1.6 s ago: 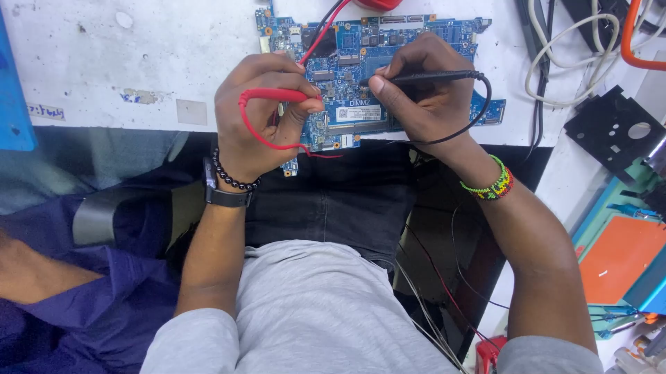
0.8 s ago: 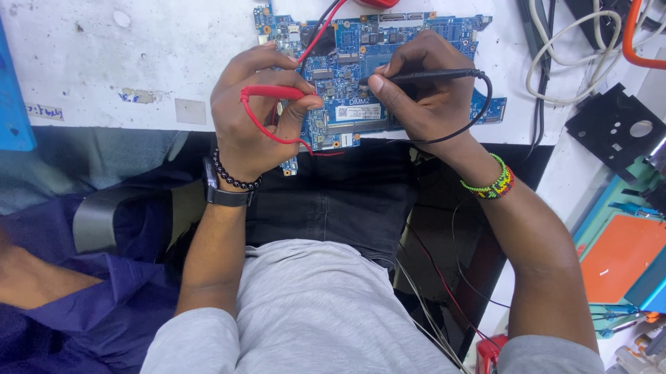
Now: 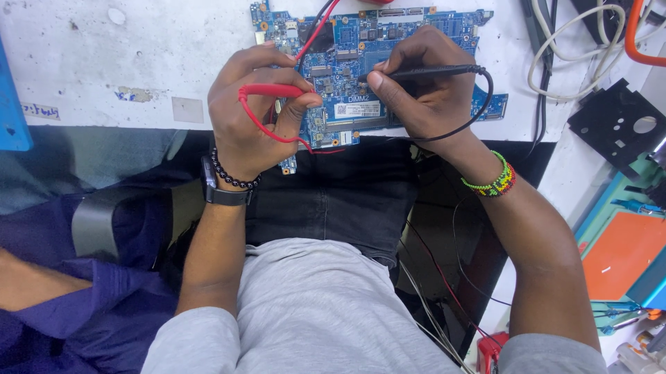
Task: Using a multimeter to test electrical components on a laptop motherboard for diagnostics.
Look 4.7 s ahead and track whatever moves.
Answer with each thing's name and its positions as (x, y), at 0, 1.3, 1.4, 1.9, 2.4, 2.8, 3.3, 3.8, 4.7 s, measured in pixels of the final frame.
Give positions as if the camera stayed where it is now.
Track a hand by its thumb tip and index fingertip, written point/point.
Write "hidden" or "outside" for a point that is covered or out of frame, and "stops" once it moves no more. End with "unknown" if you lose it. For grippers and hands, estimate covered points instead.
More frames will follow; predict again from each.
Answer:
black multimeter probe: (421, 73) (423, 72) (422, 73) (422, 74) (421, 74) (421, 73) (413, 86) (394, 76) (389, 80)
right hand: (371, 70)/(386, 69) (372, 70)/(385, 70) (372, 70)/(385, 70) (370, 72)/(385, 70) (372, 72)/(386, 69) (370, 72)/(384, 69) (361, 91)/(376, 86) (344, 73)/(363, 70) (344, 78)/(360, 75)

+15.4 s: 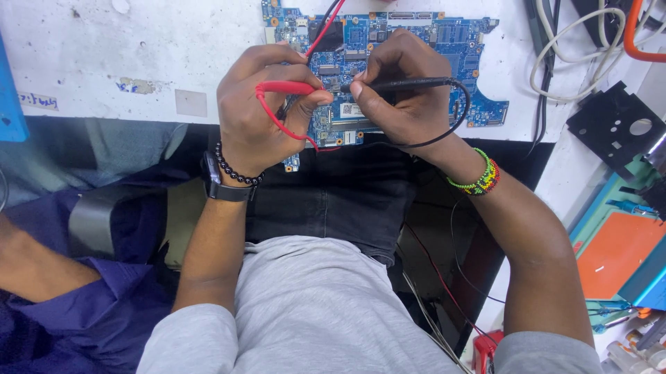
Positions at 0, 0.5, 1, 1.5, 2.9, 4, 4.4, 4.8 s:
red multimeter probe: (288, 87) (289, 86) (289, 86) (280, 88) (293, 102) (292, 101) (292, 101) (262, 92)
left hand: (334, 92)/(316, 83) (333, 91)/(317, 84) (334, 93)/(317, 84) (329, 98)/(312, 82) (336, 108)/(321, 95) (335, 104)/(322, 93) (335, 105)/(322, 94) (307, 85)/(310, 94)

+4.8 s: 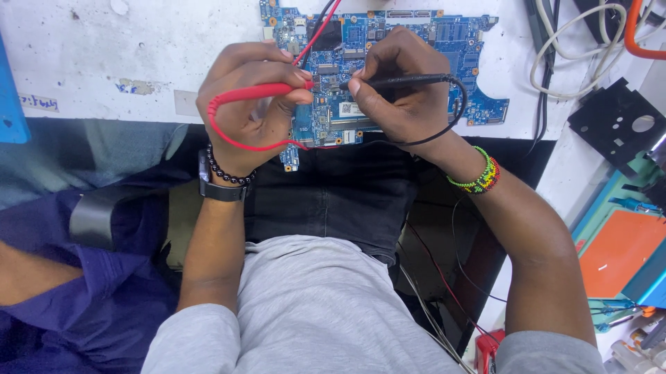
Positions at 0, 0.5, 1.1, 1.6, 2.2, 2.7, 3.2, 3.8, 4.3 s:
red multimeter probe: (260, 91) (272, 94) (277, 86) stops
black multimeter probe: (395, 81) (397, 77) (397, 78) (396, 80) (395, 85) (395, 87) (394, 91) (394, 91) (394, 97)
left hand: (305, 84)/(308, 93) (315, 89)/(314, 102) (321, 94)/(309, 91) stops

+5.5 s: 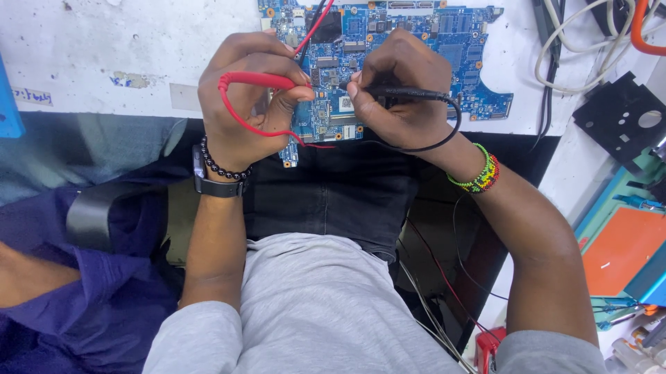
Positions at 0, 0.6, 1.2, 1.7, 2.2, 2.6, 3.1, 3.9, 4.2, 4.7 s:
red multimeter probe: (265, 80) (304, 134) (305, 117) stops
black multimeter probe: (394, 90) (409, 65) (409, 67) (407, 69) (403, 77) (399, 80) (398, 85) stops
left hand: (309, 76)/(306, 84) (341, 155)/(327, 137) (344, 141)/(329, 127) (345, 134)/(330, 130) (342, 129)/(329, 128) (343, 137)/(327, 127) (341, 130)/(326, 130) (340, 126)/(327, 129) (342, 132)/(326, 127) (343, 132)/(327, 127)
right hand: (350, 78)/(365, 81) (363, 61)/(376, 59) (361, 61)/(374, 60) (362, 63)/(374, 62) (356, 68)/(370, 68) (354, 72)/(367, 72) (351, 77)/(367, 76) stops

